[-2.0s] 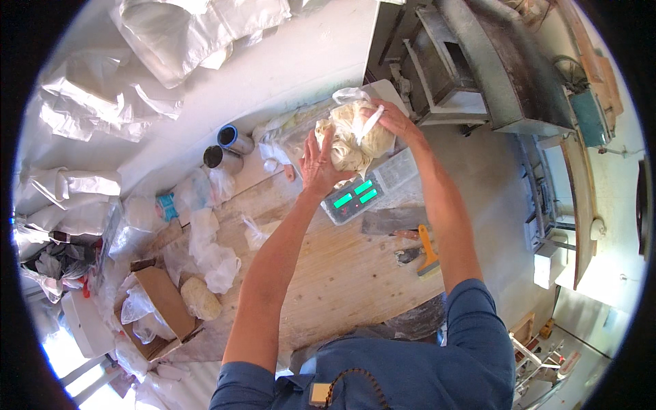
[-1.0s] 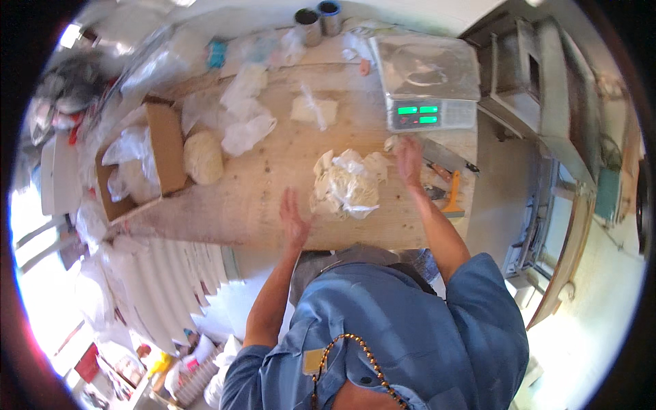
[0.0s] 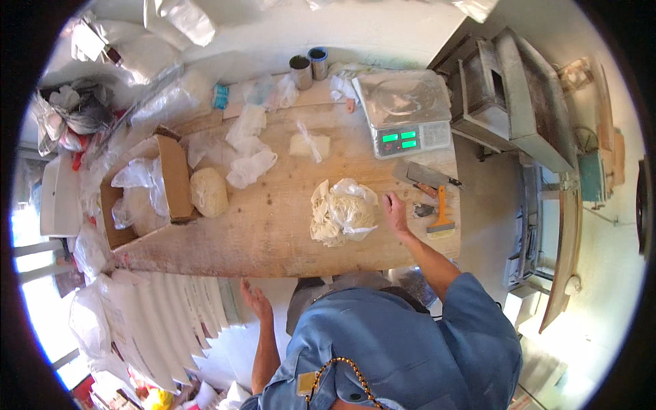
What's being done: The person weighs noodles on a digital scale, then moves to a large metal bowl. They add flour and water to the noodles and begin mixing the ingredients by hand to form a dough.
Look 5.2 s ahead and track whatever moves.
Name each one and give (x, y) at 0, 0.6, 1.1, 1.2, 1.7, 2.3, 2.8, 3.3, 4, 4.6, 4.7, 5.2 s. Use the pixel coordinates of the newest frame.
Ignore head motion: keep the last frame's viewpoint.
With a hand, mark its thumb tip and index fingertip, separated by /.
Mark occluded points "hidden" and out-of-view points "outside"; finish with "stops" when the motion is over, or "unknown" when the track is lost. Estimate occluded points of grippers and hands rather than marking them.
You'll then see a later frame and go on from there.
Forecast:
left hand: (258, 289)/(243, 279) (247, 326)/(248, 320) (255, 314)/(255, 313) (276, 312)/(275, 313) (368, 352)/(367, 350) (411, 357)/(409, 355) (444, 375)/(442, 372) (418, 361)/(416, 362) (464, 311)/(462, 314) (495, 293)/(493, 291) (495, 286)/(493, 283) (490, 239)/(490, 236)
right hand: (384, 197)/(386, 199) (361, 290)/(365, 288) (322, 355)/(325, 356) (331, 365)/(331, 365) (338, 405)/(334, 404) (347, 408)/(344, 405) (374, 409)/(372, 407) (445, 391)/(443, 391) (491, 330)/(487, 330) (542, 231)/(535, 234) (549, 209)/(538, 209) (547, 140)/(535, 142)

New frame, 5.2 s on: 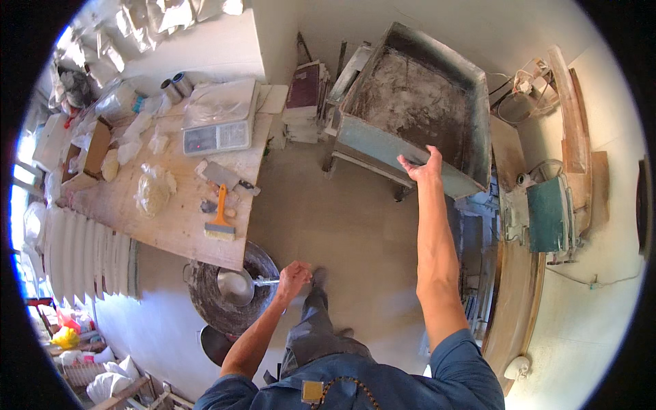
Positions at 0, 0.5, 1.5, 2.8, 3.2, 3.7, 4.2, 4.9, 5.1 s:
large rectangular metal tray: (415, 108) (417, 124) (363, 256) (360, 198) (360, 200) (363, 183) stops
hinged metal mixer lid: (346, 82) (346, 82) (346, 82) (346, 82) (346, 82) (346, 82) (346, 82) (446, 62) (444, 40)
left hand: (305, 271)/(308, 268) (335, 245)/(329, 233) (311, 276)/(309, 278) (322, 206)/(323, 208) (330, 211)/(330, 212) (333, 211)/(330, 210) (311, 238)/(314, 242) (505, 41)/(505, 17) (602, 98)/(603, 81)
right hand: (427, 144)/(415, 153) (420, 178)/(412, 179) (354, 288)/(353, 289) (342, 228)/(341, 228) (347, 230)/(348, 232) (370, 209)/(368, 208) (475, 157)/(476, 152) (518, 83)/(509, 85) (520, 53)/(507, 50)

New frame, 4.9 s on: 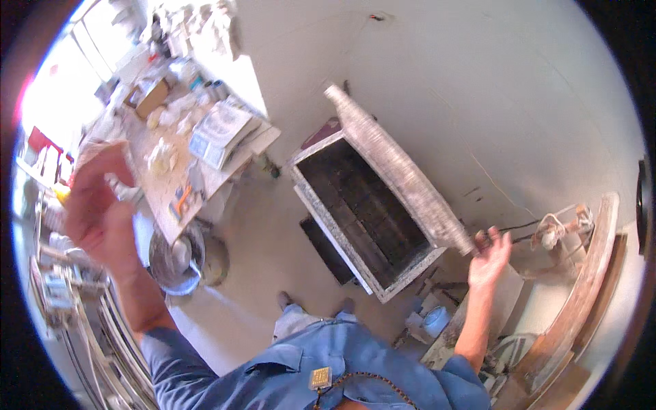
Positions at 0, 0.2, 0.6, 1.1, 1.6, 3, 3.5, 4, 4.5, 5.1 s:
hinged metal mixer lid: (400, 169) (443, 139) (457, 133) (435, 129) stops
large steel ladle with wrapped handle: (181, 254) (181, 254) (181, 254) (181, 254) (181, 254) (155, 260) (127, 227) (121, 182) (151, 143) (153, 139)
left hand: (133, 193)/(128, 167) (149, 372)/(142, 376) (149, 387)/(130, 369) (88, 370)/(72, 352) unknown
right hand: (508, 235)/(494, 231) (547, 189)/(532, 180) (539, 181)/(534, 173) (428, 184)/(432, 174) (224, 282)/(228, 277) (165, 288)/(166, 288) (134, 268)/(137, 268) (116, 218)/(117, 221) (140, 173)/(146, 172) (162, 169)/(165, 168)

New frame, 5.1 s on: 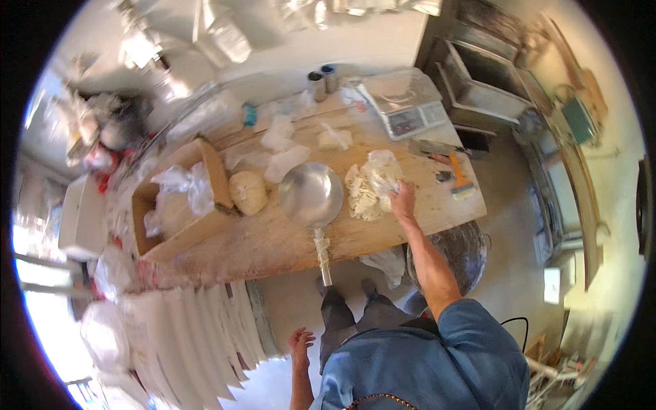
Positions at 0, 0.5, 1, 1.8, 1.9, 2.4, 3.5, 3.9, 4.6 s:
pile of pale dough scraps: (363, 194) (363, 194) (363, 194) (371, 189) (373, 190) (387, 198) (381, 191) stops
knotted plastic bag full of noodles: (386, 186) (298, 218) (305, 207) stops
open clear plastic bag with noodle scraps: (381, 164) (381, 164) (385, 162) (384, 137) stops
cleaver with black handle: (433, 148) (433, 148) (433, 148) (433, 148) (433, 148) (440, 142) (417, 191) (395, 194) (372, 200)
left hand: (305, 334)/(305, 329) (271, 285)/(272, 280) (344, 241)/(343, 235) (375, 199)/(356, 172) (372, 200)/(364, 175) (379, 205)/(376, 182) (387, 204)/(390, 187) (397, 218)/(392, 200) (381, 213)/(376, 205)
right hand: (390, 192)/(397, 184) (327, 212)/(336, 199) (391, 141)/(390, 139) (458, 166)/(461, 159) (462, 161)/(463, 152) (456, 152)/(454, 143) (425, 210)/(428, 209) (419, 203)/(417, 197) (398, 209)/(401, 205)

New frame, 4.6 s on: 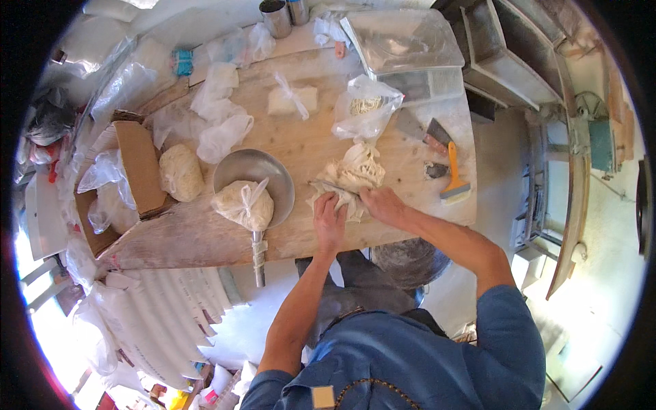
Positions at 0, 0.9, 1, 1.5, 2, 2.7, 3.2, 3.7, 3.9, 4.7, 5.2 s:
pile of pale dough scraps: (348, 181) (345, 185) (345, 185) (340, 183) (337, 179) (330, 183) (326, 191) (318, 169) (337, 167) (415, 242) (415, 242)
cleaver with black handle: (336, 188) (336, 202) (342, 205) (332, 206) (334, 186) (428, 163) stops
left hand: (345, 210)/(339, 199) (323, 213)/(316, 207) (322, 213)/(316, 208) (319, 210)/(315, 208) (312, 214)/(302, 198) (329, 190)/(317, 168) (340, 165)/(348, 149) (333, 157)/(335, 144) (364, 164)/(366, 150) (348, 244)/(341, 216) (340, 220)/(340, 189)
right hand: (368, 205)/(373, 200) (359, 236)/(358, 222) (355, 238)/(357, 223) (341, 241)/(345, 230) (343, 217)/(351, 208) (342, 181)/(345, 166) (328, 228)/(343, 193) (325, 188)/(354, 165) (348, 193)/(379, 174) (410, 264)/(421, 254) (406, 252)/(412, 243)

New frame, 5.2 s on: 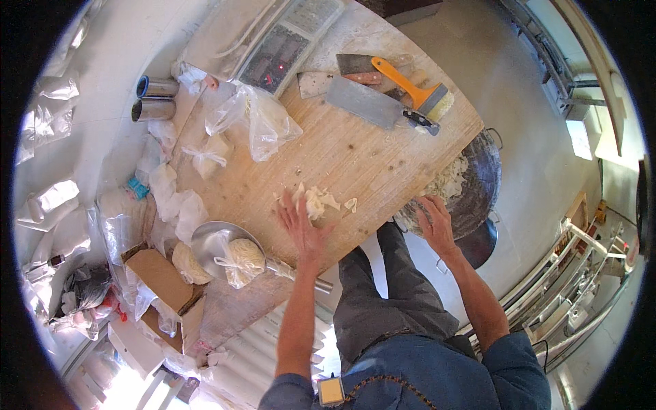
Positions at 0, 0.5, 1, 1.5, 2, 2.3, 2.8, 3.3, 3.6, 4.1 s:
open clear plastic bag with noodle scraps: (256, 120) (256, 120) (256, 120) (256, 120) (256, 120) (253, 123) (364, 256) (459, 196) (461, 190) (478, 190)
left hand: (333, 220)/(303, 197) (448, 221)/(454, 186) (335, 180)/(310, 154) (426, 225)/(420, 196) (242, 281)/(235, 274) (267, 265)/(265, 254) (330, 232)/(351, 212) (441, 200)/(435, 194) (443, 199)/(442, 196) (459, 207)/(458, 201)
right hand: (420, 212)/(420, 198) (451, 227)/(450, 224) (434, 230)/(433, 228) (425, 236)/(424, 235) (295, 183)/(285, 169) (272, 139)/(270, 135) (378, 291)/(374, 276) (461, 212)/(473, 200) (470, 198)/(471, 200) (484, 196)/(484, 196)

